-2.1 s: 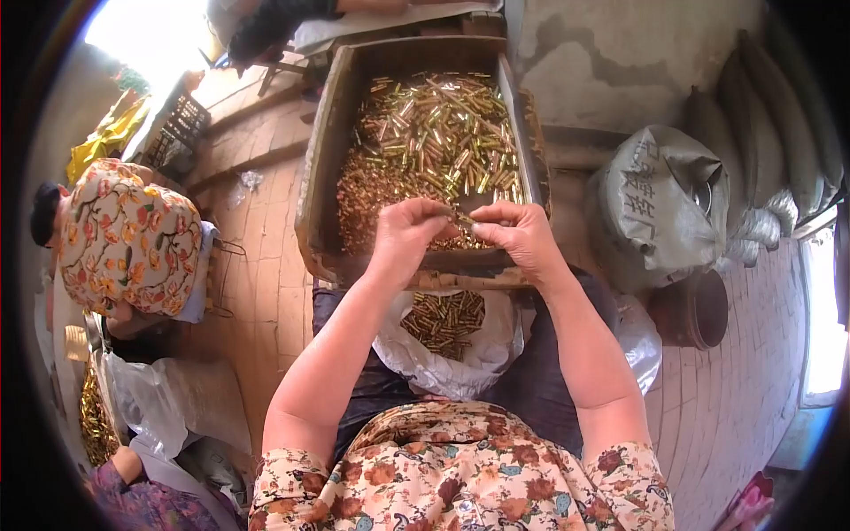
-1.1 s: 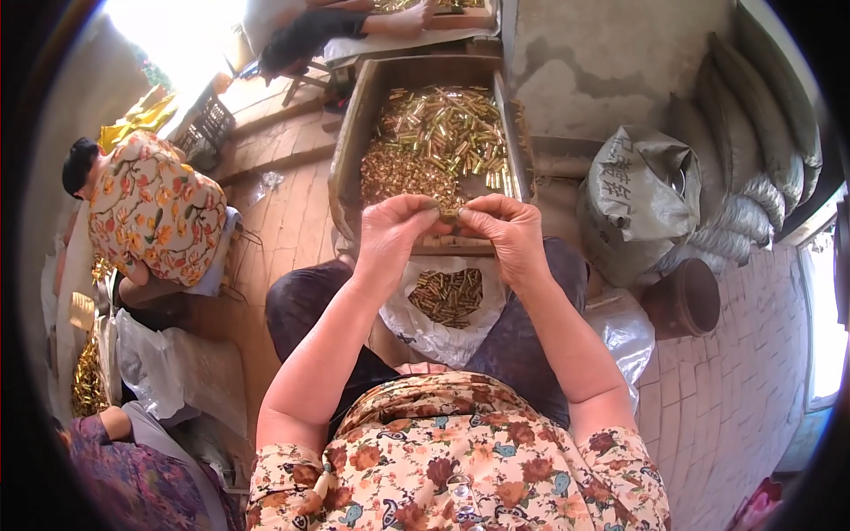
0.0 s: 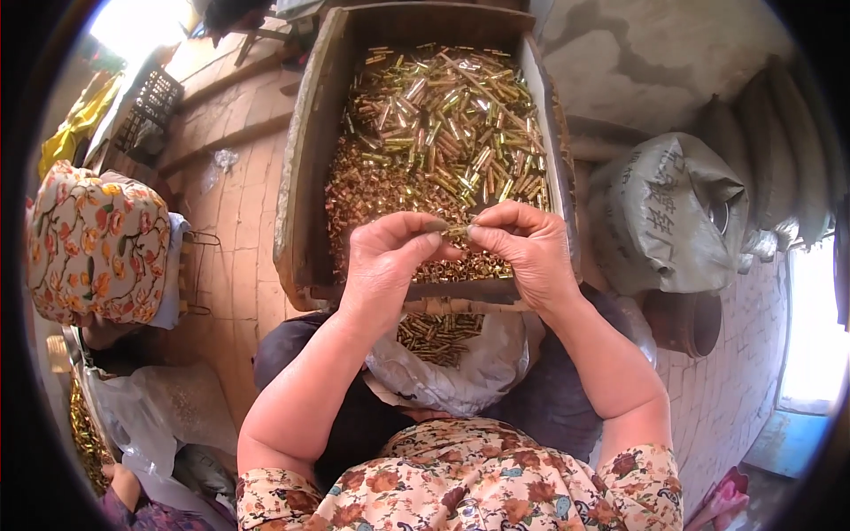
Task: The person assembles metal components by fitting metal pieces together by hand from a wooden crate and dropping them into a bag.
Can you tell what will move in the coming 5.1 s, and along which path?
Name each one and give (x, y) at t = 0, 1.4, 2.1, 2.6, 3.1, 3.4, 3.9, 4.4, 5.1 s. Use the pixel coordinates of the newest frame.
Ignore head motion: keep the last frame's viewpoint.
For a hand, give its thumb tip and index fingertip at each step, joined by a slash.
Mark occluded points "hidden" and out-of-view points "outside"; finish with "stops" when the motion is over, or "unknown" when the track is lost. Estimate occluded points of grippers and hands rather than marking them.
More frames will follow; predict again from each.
brass-colored metal sleeve: (456, 231) (488, 231) (483, 246) (484, 256) (481, 310) hidden hidden hidden hidden
left hand: (436, 237)/(444, 225) (467, 231)/(478, 223) (464, 244)/(471, 232) (465, 253)/(474, 245) (449, 242)/(458, 244) (437, 207)/(438, 204) (440, 212)/(451, 200) (442, 215)/(450, 208) (463, 207)/(462, 199)
right hand: (476, 231)/(479, 224) (508, 235)/(513, 227) (504, 245)/(508, 235) (502, 255)/(507, 244) (496, 306)/(492, 294) (497, 222)/(489, 217) (507, 192)/(493, 182) (503, 193)/(492, 187) (506, 196)/(502, 185)

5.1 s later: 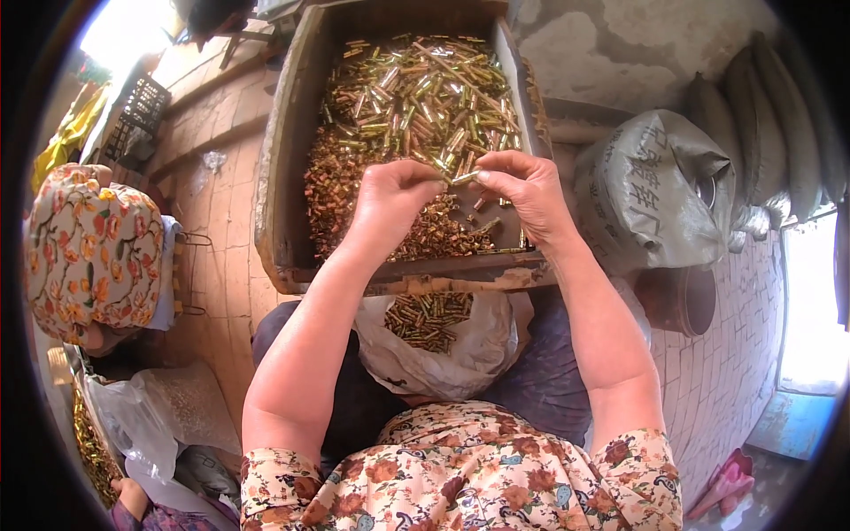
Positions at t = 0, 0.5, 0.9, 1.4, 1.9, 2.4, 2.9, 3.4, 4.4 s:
brass-colored metal sleeve: (464, 178) (449, 190) (444, 205) (444, 200) (447, 201) (440, 203) (439, 203) (445, 205) hidden
left hand: (440, 187)/(439, 180) (434, 193)/(436, 181) (422, 212)/(431, 197) (429, 209)/(435, 198) (428, 211)/(429, 197) (421, 204)/(428, 196) (421, 202)/(427, 199) (426, 208)/(436, 201) (447, 197)/(447, 188)
right hand: (482, 174)/(477, 164) (468, 190)/(466, 180) (453, 208)/(452, 200) (460, 194)/(458, 191) (462, 195)/(463, 192) (458, 201)/(458, 199) (459, 199)/(459, 196) (463, 202)/(461, 199) (491, 206)/(482, 202)

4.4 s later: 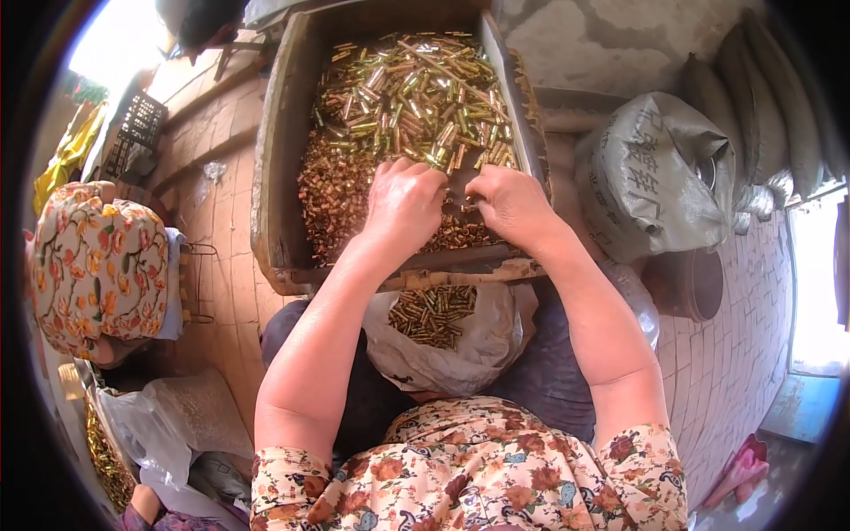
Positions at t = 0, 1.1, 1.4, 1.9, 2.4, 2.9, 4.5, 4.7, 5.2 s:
brass-colored metal sleeve: hidden (465, 197) (456, 201) (448, 197) (445, 197) (444, 195) (441, 214) (443, 219) hidden
left hand: (440, 191)/(439, 182) (445, 197)/(450, 187) (444, 195)/(449, 185) (431, 192)/(436, 186) (429, 195)/(435, 188) (426, 199)/(432, 189) (426, 223)/(436, 215) (426, 222)/(437, 216) (428, 200)/(429, 193)
right hand: (485, 198)/(476, 194) (475, 205)/(467, 193) (471, 203)/(467, 198) (467, 208)/(463, 200) (465, 200)/(465, 193) (465, 196)/(465, 188) (462, 213)/(464, 201) (462, 222)/(462, 210) (484, 222)/(474, 212)

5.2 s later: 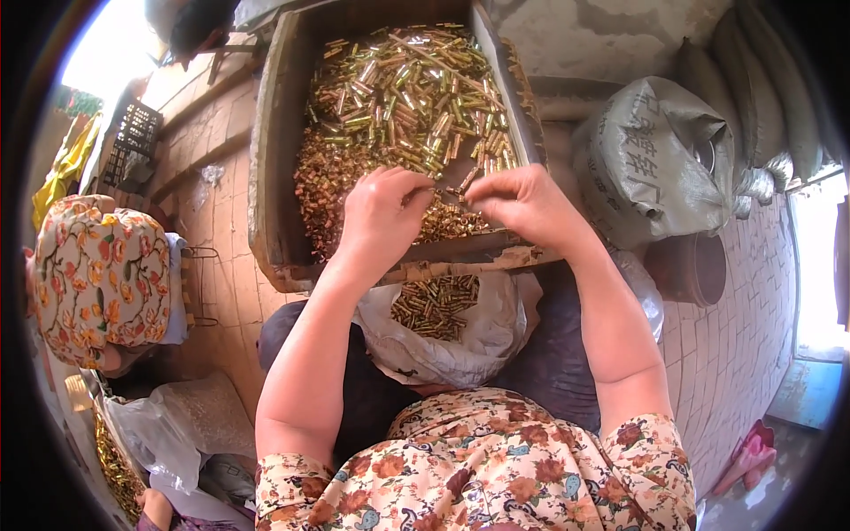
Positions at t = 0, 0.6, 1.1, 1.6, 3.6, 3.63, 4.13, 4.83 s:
brass-colored metal sleeve: hidden hidden (479, 164) (468, 171) (441, 192) (442, 192) (438, 202) hidden
left hand: (424, 191)/(425, 185) (438, 196)/(448, 190) (450, 201)/(452, 198) (440, 190)/(436, 182) (424, 192)/(429, 182) (425, 195)/(430, 184) (419, 203)/(426, 198) (409, 178)/(405, 172)
right hand: (482, 211)/(471, 201) (477, 176)/(464, 173) (483, 179)/(476, 159) (482, 168)/(480, 161) (461, 180)/(458, 181) (462, 181)/(459, 182) (458, 191)/(454, 191) (460, 167)/(450, 162)

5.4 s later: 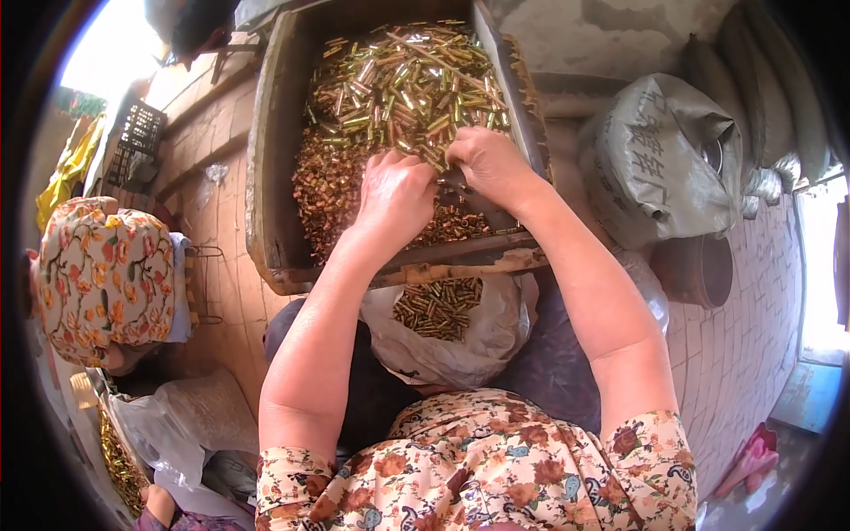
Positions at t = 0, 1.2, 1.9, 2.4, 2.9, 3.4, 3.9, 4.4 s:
brass-colored metal sleeve: hidden (456, 164) (436, 181) (434, 180) (441, 211) (455, 231) stops
left hand: (431, 187)/(430, 178) (429, 177)/(432, 168) (418, 181)/(423, 174) (420, 182)/(424, 176) (429, 217)/(431, 209) (440, 243)/(443, 237) (442, 244)/(444, 239) (446, 238)/(448, 232)
right hand: (464, 160)/(453, 158) (464, 186)/(450, 150) (456, 170)/(461, 166) (454, 177)/(455, 170) (459, 206)/(460, 199) (470, 225)/(469, 214) (474, 223)/(472, 214) (476, 226)/(477, 214)

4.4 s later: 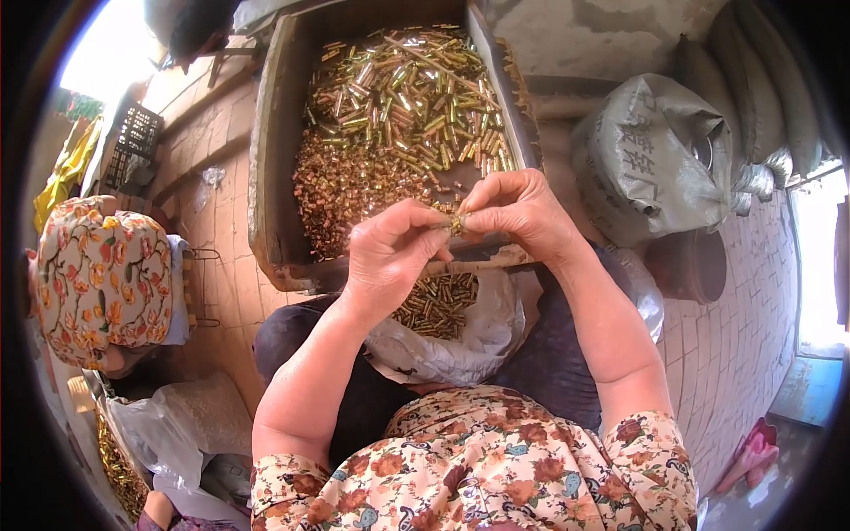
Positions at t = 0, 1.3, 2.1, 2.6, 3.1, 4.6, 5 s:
brass-colored metal sleeve: hidden (462, 154) (454, 176) (449, 177) (449, 178) (440, 197) (439, 200)
left hand: (444, 233)/(445, 227) (450, 199)/(456, 188) (435, 178)/(438, 172) (430, 177)/(435, 171) (429, 178)/(432, 174) (421, 199)/(431, 194) (422, 203)/(432, 194)
right hand: (473, 220)/(473, 209) (475, 158)/(463, 147) (472, 170)/(470, 165) (470, 178)/(470, 169) (469, 178)/(467, 170) (463, 193)/(461, 183) (458, 201)/(458, 193)

